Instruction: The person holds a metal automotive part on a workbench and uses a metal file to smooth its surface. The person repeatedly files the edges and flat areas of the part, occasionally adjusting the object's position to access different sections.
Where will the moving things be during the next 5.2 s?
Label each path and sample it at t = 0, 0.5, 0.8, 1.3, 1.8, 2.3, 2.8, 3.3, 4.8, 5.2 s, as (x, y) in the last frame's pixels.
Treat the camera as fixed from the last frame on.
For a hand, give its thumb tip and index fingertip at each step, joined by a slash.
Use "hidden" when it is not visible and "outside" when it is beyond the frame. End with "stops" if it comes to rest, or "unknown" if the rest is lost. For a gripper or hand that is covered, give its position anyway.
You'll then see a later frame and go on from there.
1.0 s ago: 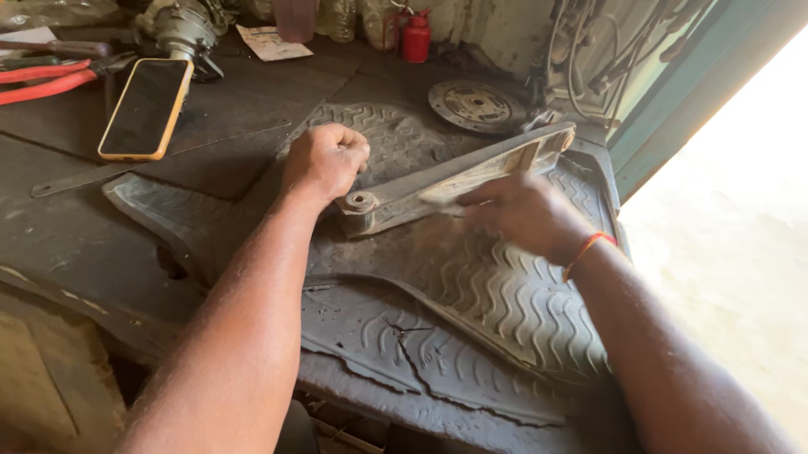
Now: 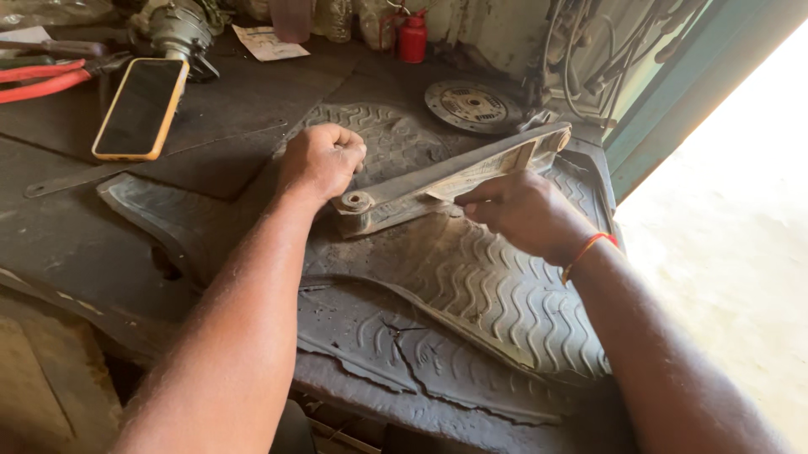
small flat metal file: (444, 198) (459, 193) (435, 199) (444, 196) (429, 199) (432, 197) (429, 200) (442, 195) (480, 187) (506, 174)
right hand: (477, 214)/(472, 202) (489, 204)/(482, 197) (478, 218)/(462, 204) (472, 209)/(465, 197) (452, 217)/(445, 202) (459, 214)/(453, 202) (456, 219)/(450, 206) (468, 212)/(465, 204) (503, 194)/(500, 187) (522, 182)/(516, 179)

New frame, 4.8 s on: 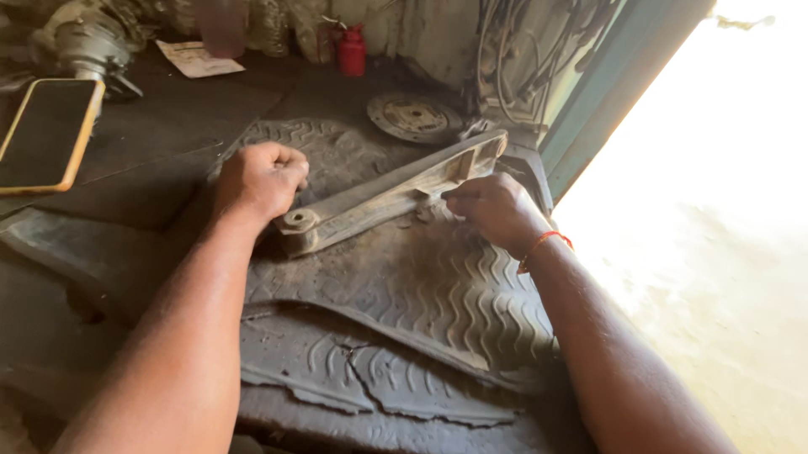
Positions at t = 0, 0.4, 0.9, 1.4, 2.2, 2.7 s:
small flat metal file: (432, 194) (456, 180) (377, 213) (446, 183) stops
right hand: (454, 200)/(451, 194) (471, 188)/(466, 185) (417, 229)/(394, 215) (460, 196)/(462, 196) (456, 198)/(447, 191) (457, 200)/(450, 173)

